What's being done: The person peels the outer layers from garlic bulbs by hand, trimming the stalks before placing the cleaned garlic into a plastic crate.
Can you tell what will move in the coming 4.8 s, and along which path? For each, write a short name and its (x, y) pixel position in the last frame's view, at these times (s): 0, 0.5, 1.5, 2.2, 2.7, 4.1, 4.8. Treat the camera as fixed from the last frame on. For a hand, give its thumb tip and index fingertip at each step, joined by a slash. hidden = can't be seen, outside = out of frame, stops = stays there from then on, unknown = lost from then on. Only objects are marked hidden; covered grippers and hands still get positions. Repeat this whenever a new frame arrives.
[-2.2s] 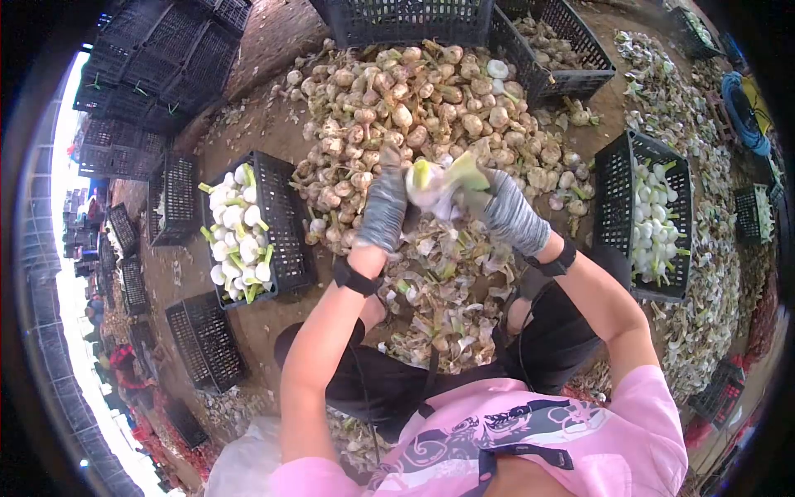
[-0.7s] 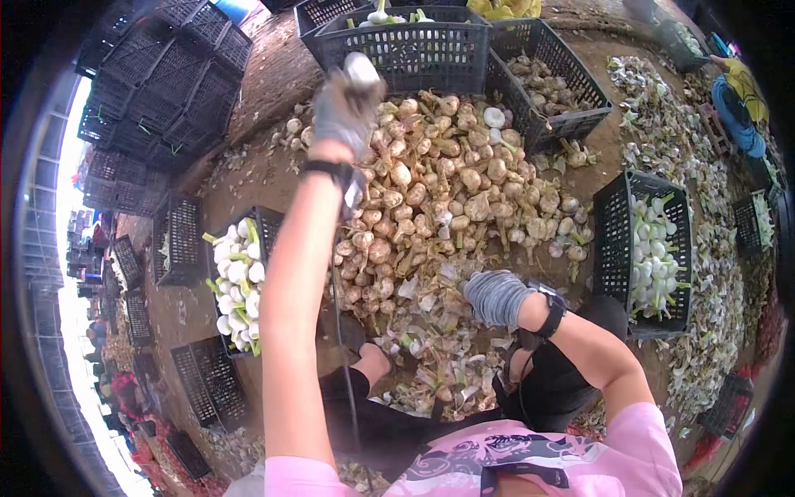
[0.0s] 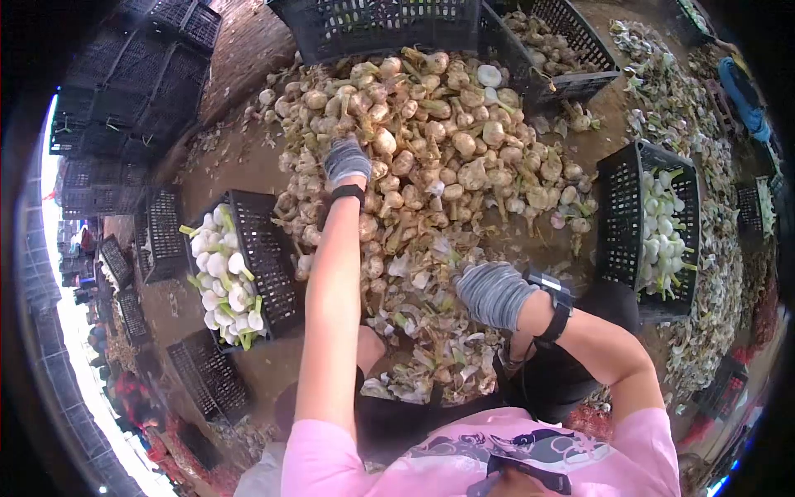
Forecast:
garlic bulb with green stalk: hidden (449, 215) (432, 280) (418, 281) (438, 285) (411, 262) (485, 286)
left hand: (359, 159)/(349, 137) (423, 183)/(435, 183) (410, 287)/(417, 243) (370, 258)/(413, 253) (430, 279)/(426, 250) (393, 276)/(410, 258) (467, 311)/(467, 290)
right hand: (474, 296)/(472, 291) (455, 230)/(475, 197) (460, 283)/(452, 256) (454, 298)/(448, 268) (467, 288)/(456, 270) (453, 300)/(463, 267) (492, 274)/(486, 257)

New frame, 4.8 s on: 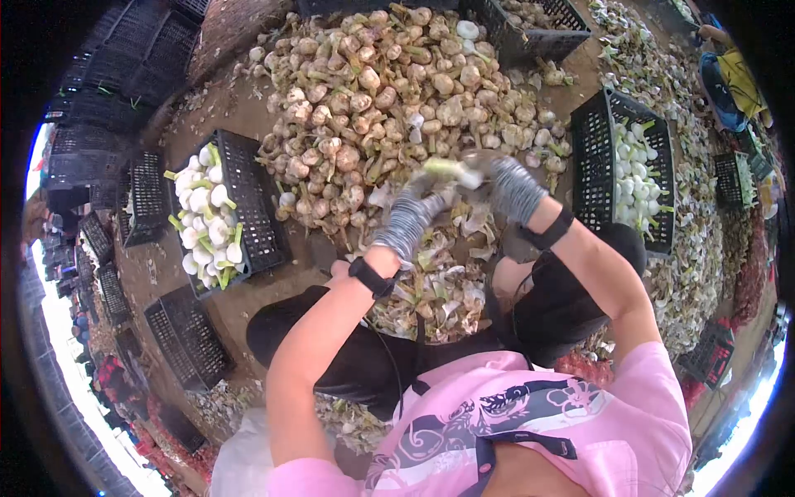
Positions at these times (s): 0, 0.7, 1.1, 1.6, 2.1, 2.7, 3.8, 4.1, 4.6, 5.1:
garlic bulb with green stalk: hidden hidden hidden (429, 155) (454, 171) (434, 188) (423, 174) (424, 181) (419, 170) (425, 183)
heap of garlic peels: (441, 263) (432, 256) (430, 300) stops
left hand: (449, 194)/(448, 179) (435, 236)/(434, 232) (429, 292)/(425, 290) (436, 179)/(415, 141) (470, 202)/(447, 151) (426, 167)/(428, 156) (393, 180)/(406, 161) (402, 183)/(425, 169) (398, 176)/(409, 172) (402, 183)/(404, 183)
right hand: (471, 164)/(465, 153) (498, 152)/(493, 152) (433, 150)/(440, 151) (455, 143)/(454, 137) (483, 170)/(477, 165) (471, 194)/(459, 182) (475, 232)/(455, 221) (456, 196)/(454, 179) (457, 192)/(456, 155) (443, 189)/(447, 165)

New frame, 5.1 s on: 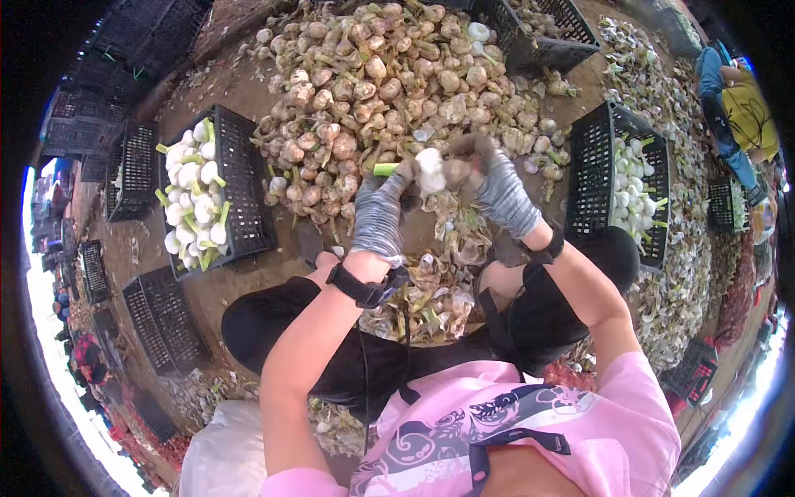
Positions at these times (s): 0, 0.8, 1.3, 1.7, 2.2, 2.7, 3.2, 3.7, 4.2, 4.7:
garlic bulb with green stalk: (429, 170) (434, 170) (424, 169) (438, 178) outside hidden hidden hidden hidden hidden
garlic bulb with green stalk: hidden hidden hidden hidden hidden hidden hidden (401, 169) (423, 185) (395, 164)
left hand: (406, 166)/(407, 167) (415, 169)/(409, 162) (403, 168)/(402, 163) (421, 178)/(412, 162) (404, 175)/(404, 163) (422, 199)/(427, 192) (415, 195)/(420, 189) (414, 168)/(405, 149) (451, 207)/(403, 144) (367, 147)/(399, 159)
right hand: (448, 176)/(453, 153) (471, 163)/(470, 148) (462, 155)/(464, 143) (434, 173)/(423, 152) outside (473, 102)/(481, 104) (456, 130)/(457, 121) (421, 182)/(424, 139) (438, 167)/(435, 154) (438, 199)/(432, 184)

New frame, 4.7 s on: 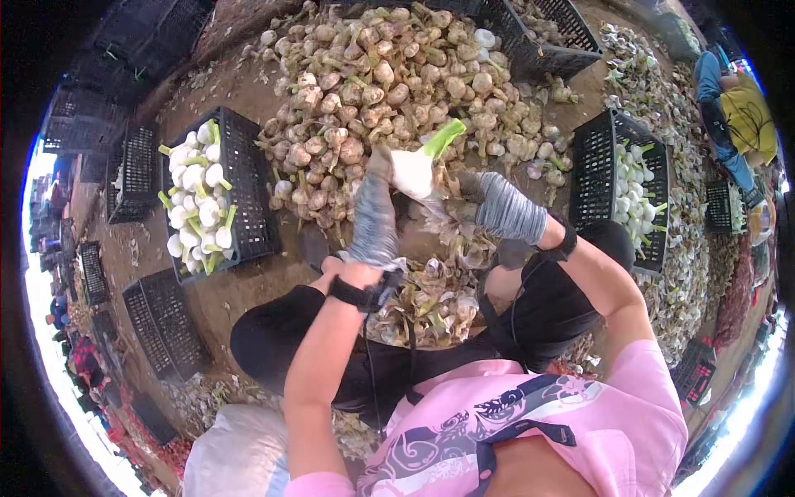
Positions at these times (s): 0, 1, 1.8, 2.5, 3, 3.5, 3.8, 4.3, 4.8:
garlic bulb with green stalk: (414, 173) (430, 165) (424, 167) (434, 175) (436, 176) (443, 185) (445, 187) (444, 183) (428, 171)
green and white garlic peel: hidden hidden hidden (474, 143) (438, 268) stops
left hand: (388, 156)/(417, 167) (406, 147)/(427, 150) (419, 152)/(425, 149) (425, 166)/(421, 154) (417, 167)/(411, 152) (435, 176)/(430, 155) (438, 184)/(433, 162) (437, 181)/(429, 162) (398, 160)/(406, 145)
right hand: (454, 207)/(447, 192) (458, 166)/(451, 160) (472, 177)/(460, 164) (486, 152)/(474, 147) (467, 194)/(463, 177) (462, 171)/(461, 159) (467, 177)/(463, 153) (461, 178)/(459, 155) (466, 211)/(456, 202)

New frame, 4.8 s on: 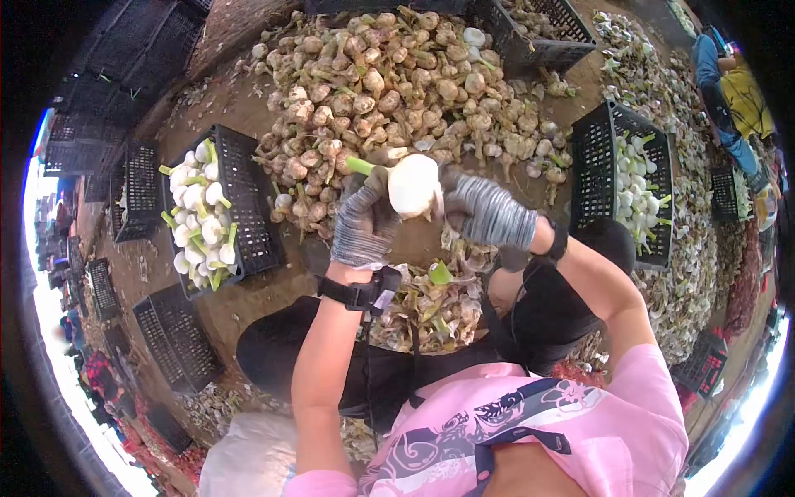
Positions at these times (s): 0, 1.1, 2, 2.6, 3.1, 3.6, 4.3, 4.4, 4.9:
garlic bulb with green stalk: hidden hidden hidden hidden (388, 170) (421, 186) (398, 193) (404, 181) (410, 193)
left hand: (381, 178)/(390, 160) (381, 182)/(389, 176) (379, 183)/(382, 174) (394, 193)/(393, 185) (409, 184)/(379, 154) (448, 213)/(408, 152) (356, 164)/(387, 169) (361, 167)/(375, 161) (422, 187)/(415, 176)
right hand: (456, 222)/(445, 213) (438, 168)/(427, 153) (471, 37)/(468, 41) (448, 96)/(456, 96) (415, 182)/(408, 149) (444, 161)/(445, 157) (443, 209)/(425, 192) (447, 193)/(432, 174) (451, 188)/(436, 184)

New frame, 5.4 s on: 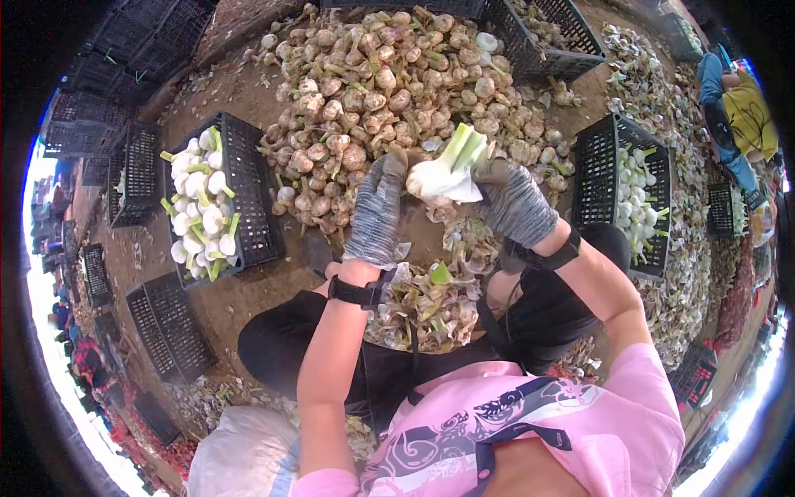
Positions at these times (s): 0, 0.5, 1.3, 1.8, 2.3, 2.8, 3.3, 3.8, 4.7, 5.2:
garlic bulb with green stalk: (431, 180) (440, 172) (459, 192) (431, 164) (409, 165) (415, 181) (421, 204) (415, 203) (400, 199) (408, 191)
left hand: (412, 164)/(420, 161) (427, 177)/(433, 164) (417, 189)/(428, 166) (401, 167)/(401, 159) (382, 167)/(400, 155) (388, 178)/(405, 165) (389, 176)/(401, 155) (382, 175)/(394, 149) (362, 180)/(375, 174) (391, 167)/(418, 168)
right hand: (472, 178)/(458, 171) (491, 160)/(476, 152) (512, 141)/(468, 144) (449, 197)/(465, 169) (471, 216)/(464, 201) (460, 148)/(442, 161) (446, 181)/(440, 173) (440, 192)/(439, 183) (425, 249)/(417, 239) (484, 139)/(485, 136)

